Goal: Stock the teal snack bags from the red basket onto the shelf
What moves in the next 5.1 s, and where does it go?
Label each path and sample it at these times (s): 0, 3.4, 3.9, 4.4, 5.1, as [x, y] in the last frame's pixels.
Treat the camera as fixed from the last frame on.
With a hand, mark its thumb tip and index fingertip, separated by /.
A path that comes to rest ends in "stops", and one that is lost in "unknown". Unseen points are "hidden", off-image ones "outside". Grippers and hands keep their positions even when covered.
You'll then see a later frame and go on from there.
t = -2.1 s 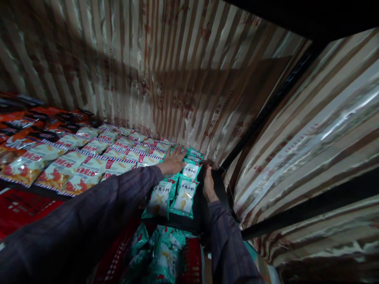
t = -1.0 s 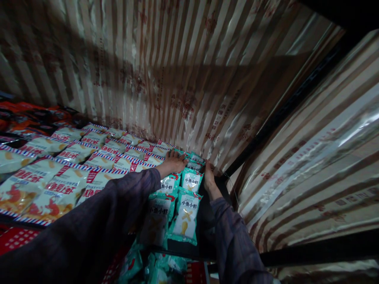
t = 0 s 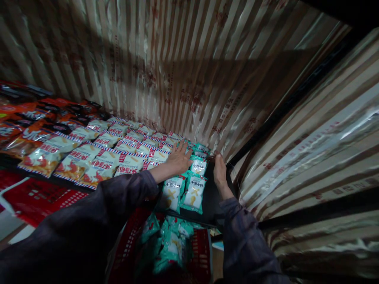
teal snack bag: hidden [163, 246] [171, 279] outside outside
left hand: [192, 161]/[192, 153] [143, 256]/[148, 241] outside/[161, 280] outside/[165, 278] outside/[167, 276]

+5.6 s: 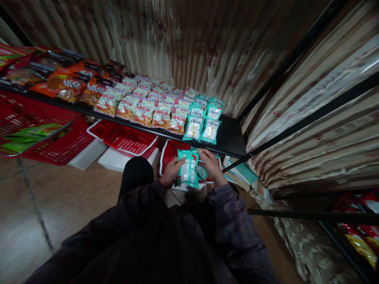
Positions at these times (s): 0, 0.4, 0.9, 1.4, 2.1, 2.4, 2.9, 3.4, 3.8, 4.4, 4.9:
teal snack bag: [188, 168] [186, 165] [183, 159] [185, 159] [186, 167] [187, 166] [191, 165] [194, 162] stops
left hand: [187, 158]/[189, 159] [185, 154]/[185, 157] [182, 150]/[182, 153] [182, 149]/[181, 151] [184, 149]/[182, 151] [185, 148]/[184, 150] [189, 148]/[188, 150] [185, 150]/[181, 152] [183, 146]/[180, 149] stops
right hand: [199, 151]/[197, 151] [194, 158]/[193, 154] [192, 167]/[192, 163] [193, 172]/[197, 173] [196, 176]/[198, 177] [197, 177]/[198, 178] [200, 177]/[201, 177] [204, 173]/[206, 176] [202, 173]/[204, 175] [194, 176]/[196, 178] [195, 176]/[198, 177]

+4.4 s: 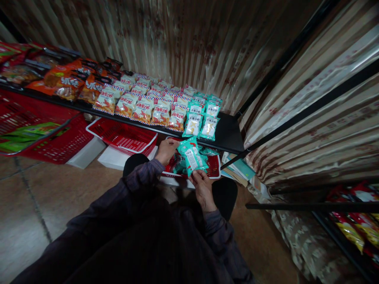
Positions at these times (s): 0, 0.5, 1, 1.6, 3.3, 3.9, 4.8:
left hand: [180, 143]/[179, 145] [180, 144]/[179, 146] [180, 144]/[179, 146] [184, 147]/[184, 150] [188, 150]/[185, 151] [189, 149]/[187, 150] [192, 145]/[188, 148]
right hand: [194, 171]/[196, 174] [195, 171]/[197, 173] [200, 172]/[202, 173] [199, 178]/[199, 161] [200, 173]/[201, 165] [194, 172]/[197, 166] [194, 175]/[197, 173]

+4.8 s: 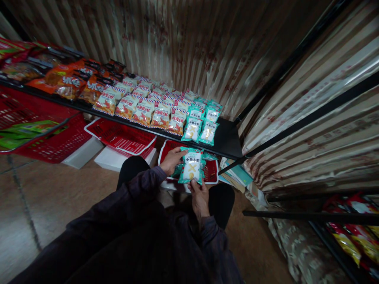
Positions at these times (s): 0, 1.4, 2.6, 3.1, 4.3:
teal snack bag: [192, 166] [205, 169] [205, 168] [215, 150] [231, 115]
right hand: [192, 180]/[195, 178] [217, 163]/[217, 160] [216, 153]/[213, 155] [223, 153]/[220, 149] [232, 117]/[232, 119]

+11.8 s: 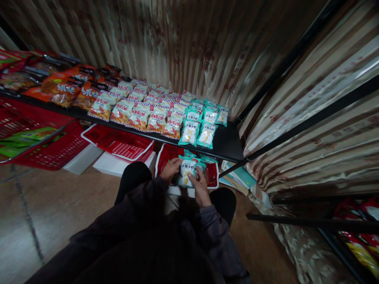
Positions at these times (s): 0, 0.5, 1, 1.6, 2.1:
teal snack bag: [188, 171] [189, 175] [189, 176] [191, 176] [188, 160]
right hand: [189, 174]/[195, 166] [193, 178]/[197, 167] [205, 166]/[202, 165] [204, 158]/[203, 163] [197, 174]/[198, 175]

